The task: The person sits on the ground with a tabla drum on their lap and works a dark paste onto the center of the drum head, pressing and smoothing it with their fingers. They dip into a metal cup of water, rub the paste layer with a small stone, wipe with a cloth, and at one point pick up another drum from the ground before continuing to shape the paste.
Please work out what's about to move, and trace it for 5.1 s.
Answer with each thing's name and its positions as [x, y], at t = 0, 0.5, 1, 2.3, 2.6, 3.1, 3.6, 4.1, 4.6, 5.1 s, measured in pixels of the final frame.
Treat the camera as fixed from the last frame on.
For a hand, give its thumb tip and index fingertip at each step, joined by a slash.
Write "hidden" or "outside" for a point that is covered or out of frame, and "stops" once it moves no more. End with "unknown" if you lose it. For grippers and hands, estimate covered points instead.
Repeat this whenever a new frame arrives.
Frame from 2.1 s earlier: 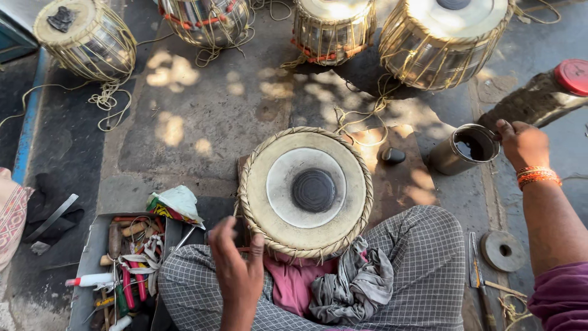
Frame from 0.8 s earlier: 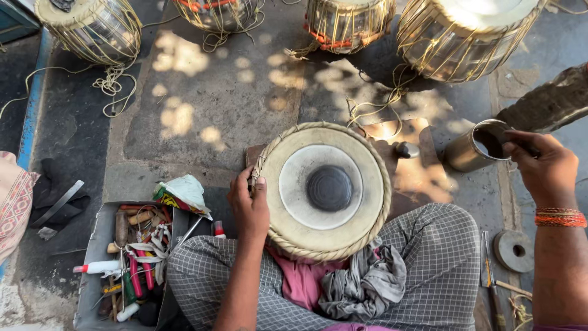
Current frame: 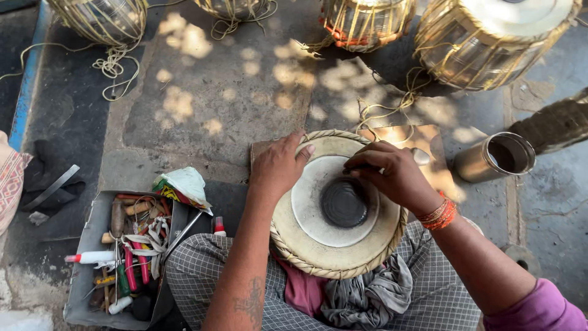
tabla drum with braided rim and black paste center: [336, 204] [338, 205] [333, 194] [335, 206] [320, 184] [336, 204] [337, 207] [329, 203] [324, 186] [289, 182]
small dark scraping tool: [360, 168] [359, 180] [351, 217] [383, 210] [367, 186] [378, 168] [355, 169] [375, 179] [360, 164] [499, 155]
left hand: [311, 147]/[299, 132] [312, 149]/[299, 132] [306, 140]/[293, 127] [316, 145]/[310, 134] [281, 133]/[272, 127] [306, 145]/[306, 133] [309, 149]/[309, 135] [299, 142]/[297, 133] [289, 166]/[290, 124] [243, 147]/[247, 138]
right hand: [355, 175]/[351, 166] [358, 184]/[353, 175] [357, 223]/[356, 211] [377, 218]/[373, 207] [360, 193]/[360, 182] [368, 172]/[367, 163] [357, 174]/[351, 165] [365, 187]/[364, 180] [351, 167]/[352, 159] [511, 157]/[502, 147]

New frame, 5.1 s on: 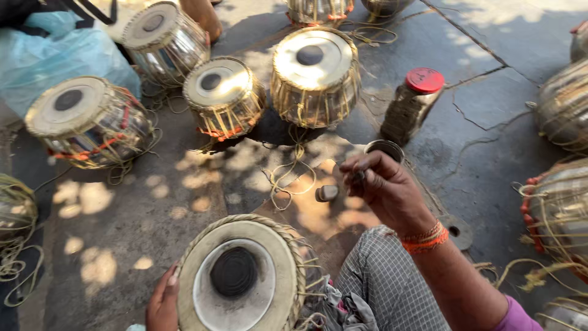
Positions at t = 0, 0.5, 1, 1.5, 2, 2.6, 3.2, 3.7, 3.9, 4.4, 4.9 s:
tabla drum with braided rim and black paste center: [241, 278] [241, 287] [252, 296] [278, 291] [284, 285] [286, 285] [282, 284] [266, 268] [277, 275] [280, 283] [281, 285]
small dark scraping tool: [356, 178] [382, 157] [387, 146] [376, 152] [256, 248] [269, 250] [298, 272] [279, 239] [285, 255] [286, 244] [257, 261]
left hand: [176, 274]/[179, 261] [172, 288]/[177, 275] [187, 263]/[190, 253] [214, 263]/[211, 247] [217, 259]/[214, 244] [219, 258]/[216, 244] [218, 257]/[213, 242] [200, 290]/[189, 290] [191, 284]/[194, 300] [221, 265]/[212, 243] [220, 266]/[210, 244]
right hand: [364, 176]/[355, 172] [381, 157]/[379, 153] [382, 152]/[381, 147] [367, 159]/[362, 151] [254, 256]/[244, 251] [271, 254]/[260, 250] [299, 278]/[291, 272] [275, 247]/[269, 240] [285, 259]/[277, 252] [283, 253]/[276, 245] [256, 266]/[247, 262]

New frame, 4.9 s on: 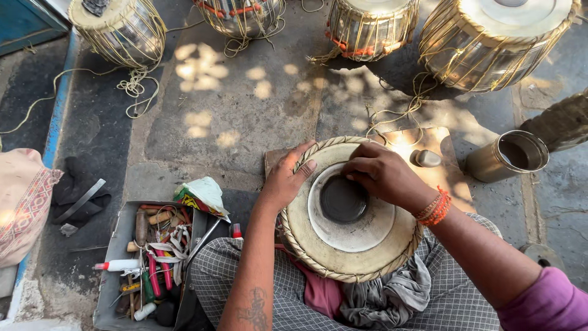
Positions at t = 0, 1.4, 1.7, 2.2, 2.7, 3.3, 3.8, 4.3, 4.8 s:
tabla drum with braided rim and black paste center: [351, 209] [355, 204] [355, 207] [350, 206] [339, 202] [346, 207] [324, 206] [310, 198] [318, 201]
small dark scraping tool: [354, 175] [389, 176] [355, 180] [368, 239] [382, 193] [349, 180] [368, 219] outside [376, 196]
left hand: [316, 163]/[311, 141] [324, 161]/[317, 138] [324, 164]/[314, 139] [318, 164]/[309, 142] [303, 158]/[292, 146] [320, 168]/[303, 143] [293, 163]/[291, 148] [271, 163]/[273, 149] [273, 162]/[276, 154]
right hand: [350, 179]/[344, 171] [378, 182]/[377, 170] [352, 183]/[347, 176] [367, 241]/[364, 231] [375, 196]/[373, 186] [348, 187]/[341, 181] [364, 224]/[365, 214] outside [373, 197]/[376, 190]

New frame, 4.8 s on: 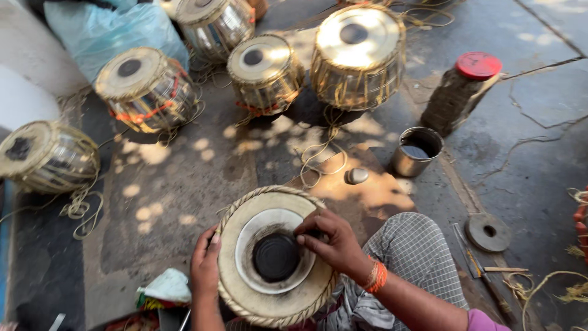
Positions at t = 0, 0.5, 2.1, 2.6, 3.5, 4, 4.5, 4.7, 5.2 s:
tabla drum with braided rim and black paste center: [275, 256] [292, 252] [291, 243] [295, 250] [294, 252] [275, 244] [284, 248] [290, 247] [295, 250]
small dark scraping tool: [309, 235] [303, 218] [449, 121] [295, 223] [320, 265] [315, 225] [319, 228] [317, 218] [291, 226]
left hand: [217, 237]/[220, 227] [244, 216]/[240, 203] [248, 210]/[243, 193] [244, 219]/[240, 204] [240, 226]/[237, 212] [255, 284]/[312, 219] [247, 204]/[242, 186] [251, 209]/[249, 191] [253, 211]/[251, 194]
right hand: [306, 237]/[306, 230] [296, 226]/[293, 219] [436, 131]/[435, 127] [293, 228]/[288, 222] [318, 267]/[313, 257] [315, 235]/[310, 225] [314, 233]/[311, 225] [312, 225]/[309, 218] [293, 232]/[285, 227]

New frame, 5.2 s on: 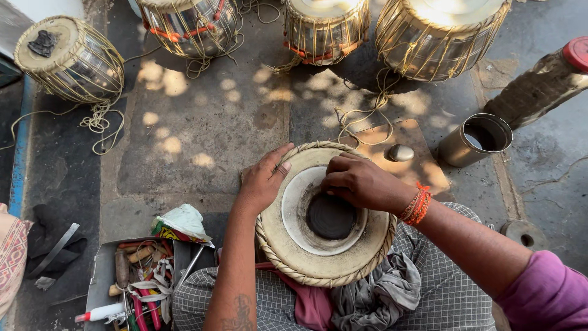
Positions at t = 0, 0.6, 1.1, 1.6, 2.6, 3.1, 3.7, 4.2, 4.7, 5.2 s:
tabla drum with braided rim and black paste center: [325, 213] [324, 214] [323, 210] [327, 214] [323, 203] [335, 209] [332, 218] [323, 210] [293, 214] [311, 219]
small dark scraping tool: [331, 188] [361, 217] [363, 186] [333, 183] [335, 226] [375, 178] [346, 180] [350, 242] [366, 171] outside
left hand: [289, 164]/[290, 145] [288, 164]/[289, 146] [287, 161]/[274, 144] [290, 165]/[286, 148] [277, 160]/[271, 150] [292, 166]/[287, 151] [288, 180]/[282, 161] [273, 169]/[273, 160] [256, 169]/[256, 154] [268, 170]/[271, 160]
right hand: [332, 196]/[324, 188] [360, 226]/[357, 216] [358, 188]/[358, 180] [335, 188]/[327, 181] [342, 226]/[339, 218] [366, 181]/[364, 173] [346, 185]/[340, 176] [352, 243]/[348, 233] [372, 172]/[371, 164] outside

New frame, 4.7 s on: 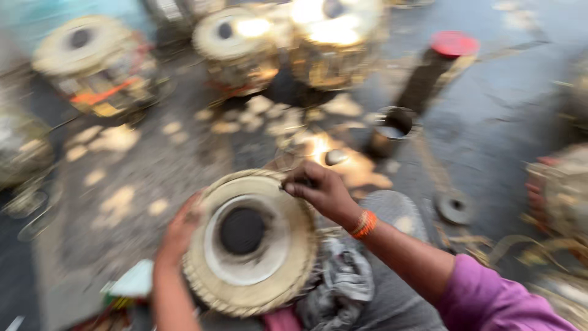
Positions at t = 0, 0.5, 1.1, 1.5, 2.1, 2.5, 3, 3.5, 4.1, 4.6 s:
tabla drum with braided rim and black paste center: [249, 242] [266, 242] [276, 240] [279, 239] [262, 230] [269, 233] [275, 237] [278, 235] [280, 227] [276, 231]
small dark scraping tool: [294, 185] [508, 111] [247, 209] [268, 205] [268, 262] [286, 203] [264, 209] [296, 241] [286, 190] [269, 210]
left hand: [200, 207]/[199, 192] [212, 206]/[214, 195] [221, 206]/[223, 194] [224, 206]/[223, 194] [202, 207]/[204, 203] [211, 201]/[211, 187] [224, 201]/[224, 186] [225, 202]/[225, 187] [208, 213]/[199, 204] [224, 209]/[217, 190]
right hand: [299, 184]/[297, 177] [509, 120]/[508, 118] [252, 212]/[244, 208] [271, 210]/[262, 204] [275, 264]/[267, 258] [284, 209]/[280, 202] [265, 214]/[259, 207] [296, 245]/[291, 236] [283, 197]/[279, 191] [273, 215]/[265, 209]

